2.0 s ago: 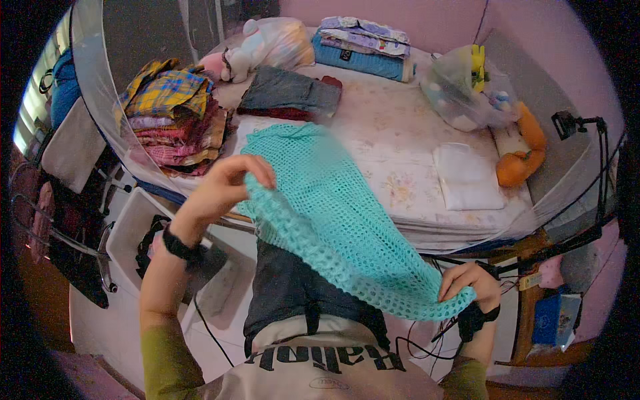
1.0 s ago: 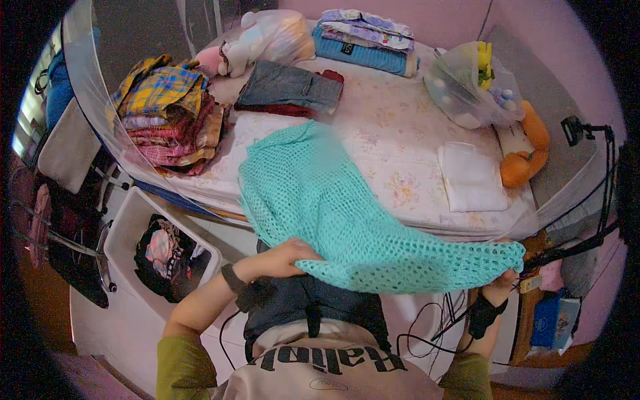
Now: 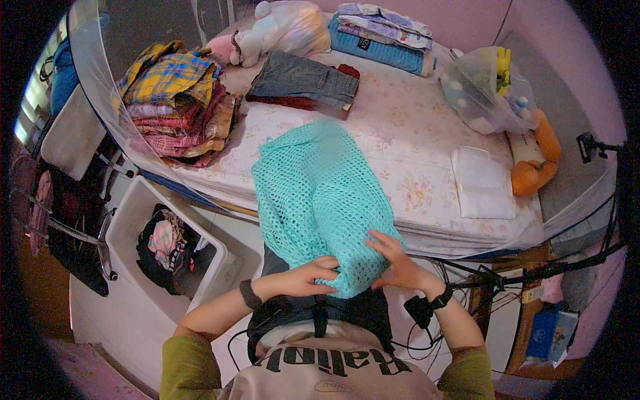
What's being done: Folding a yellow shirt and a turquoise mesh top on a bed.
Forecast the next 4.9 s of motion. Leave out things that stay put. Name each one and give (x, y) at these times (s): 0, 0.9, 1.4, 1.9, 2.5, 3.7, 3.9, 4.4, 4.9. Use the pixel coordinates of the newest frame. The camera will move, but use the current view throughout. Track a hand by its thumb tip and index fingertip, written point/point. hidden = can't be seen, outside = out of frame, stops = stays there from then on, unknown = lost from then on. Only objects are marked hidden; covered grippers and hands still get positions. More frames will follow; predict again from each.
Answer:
turquoise mesh top: (322, 205) (339, 203) (330, 212) (346, 215) (331, 191) (323, 194) (335, 225) (329, 226) (355, 113)
left hand: (334, 293)/(330, 281) (326, 252)/(323, 210) (323, 244)/(327, 239) (332, 255)/(340, 223) (261, 199)/(256, 168) (259, 196)/(261, 183) (271, 219)/(267, 207) (256, 202)/(273, 206) (274, 90)/(275, 66)
right hand: (374, 281)/(366, 242) (417, 203)/(422, 183) (402, 246)/(398, 233) (430, 276)/(416, 225) (412, 188)/(404, 160) (418, 209)/(413, 193) (418, 275)/(413, 267) (384, 220)/(374, 219) (452, 142)/(447, 126)

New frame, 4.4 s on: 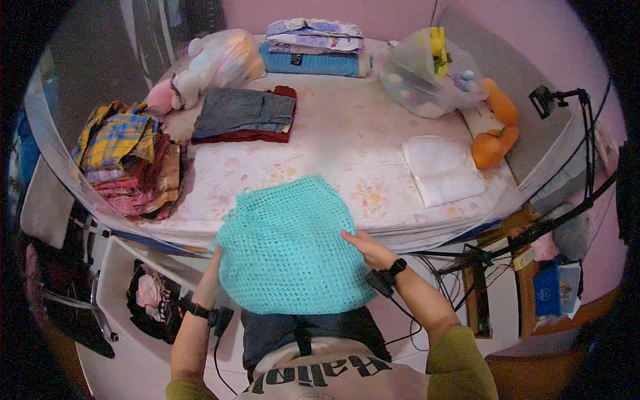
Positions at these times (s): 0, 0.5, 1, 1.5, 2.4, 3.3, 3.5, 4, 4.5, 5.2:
turquoise mesh top: (292, 250) (277, 141) (299, 217) (295, 199) (298, 222) (277, 202) (257, 116) (280, 154) (263, 195) (330, 166)
left hand: (217, 243)/(236, 242) (196, 140)/(196, 114) (242, 225)/(245, 216) (236, 198)/(233, 178) (298, 258)/(305, 252) (101, 140)/(103, 136) (69, 118)/(69, 115) (90, 118)/(93, 116) (222, 103)/(230, 103) (297, 189)/(288, 142)
right hand: (344, 232)/(336, 233) (387, 141)/(381, 125) (365, 229)/(358, 222) (359, 191)/(357, 177) (321, 247)/(321, 228) (455, 105)/(459, 97) (490, 82)/(491, 77) (488, 90)/(490, 83) (298, 180)/(300, 167) (371, 67)/(349, 71)

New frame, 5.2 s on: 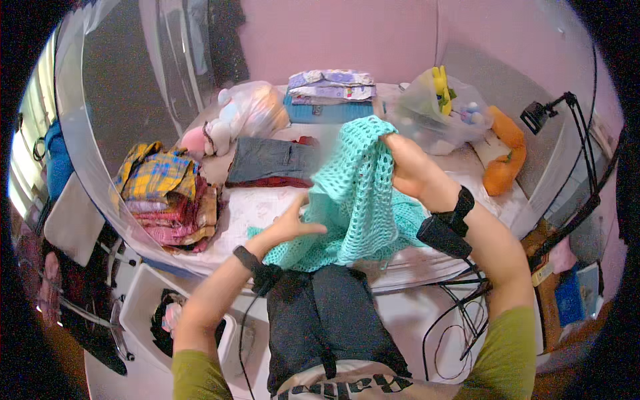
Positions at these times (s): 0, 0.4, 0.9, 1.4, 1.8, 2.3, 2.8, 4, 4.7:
turquoise mesh top: (348, 205) (367, 186) (311, 145) (293, 126) (300, 223) (314, 232) (305, 261) (309, 273) (306, 265)
left hand: (322, 228)/(312, 188) (258, 209)/(253, 198) (145, 84)/(143, 79) (111, 48)/(115, 41) (158, 146)/(166, 139) (229, 187)/(236, 191) (292, 233)/(289, 227) (280, 293)/(282, 273) (258, 263)/(264, 242)
right hand: (373, 122)/(356, 127) (447, 95)/(440, 101) (467, 54)/(460, 48) outside (436, 94)/(433, 96) (386, 147)/(379, 154) (296, 237)/(294, 228) (324, 252)/(312, 240) (290, 240)/(286, 230)

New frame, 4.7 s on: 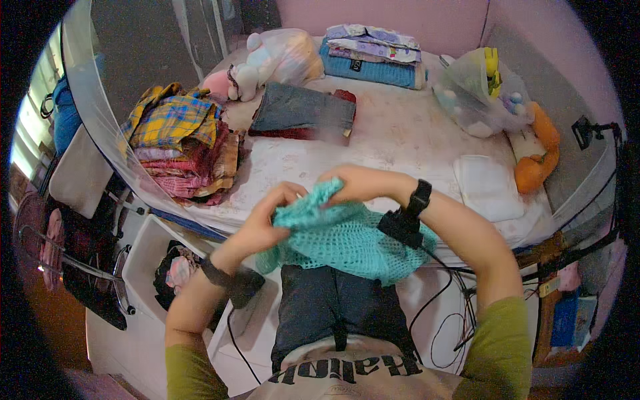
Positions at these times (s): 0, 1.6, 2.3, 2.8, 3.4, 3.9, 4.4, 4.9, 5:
turquoise mesh top: (338, 235) (268, 33) (325, 76) (334, 3) (353, 253) (350, 247) (345, 226) (343, 208) (344, 206)

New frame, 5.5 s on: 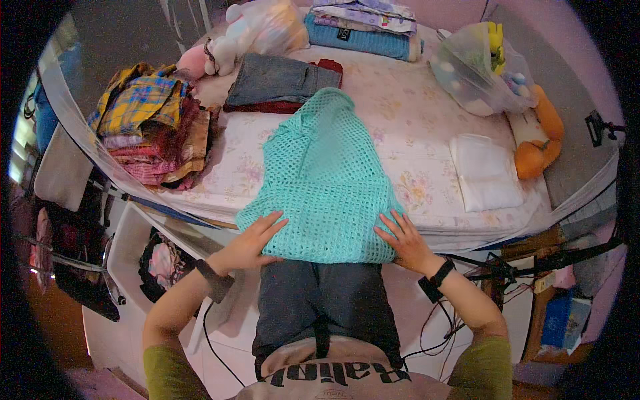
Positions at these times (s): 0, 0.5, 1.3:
turquoise mesh top: (323, 188) (323, 209) (328, 216)
left hand: (277, 257)/(288, 217) (234, 249)/(251, 232) (298, 190)/(313, 171)
right hand: (396, 245)/(376, 227) (417, 237)/(404, 225) (409, 266)/(389, 250)

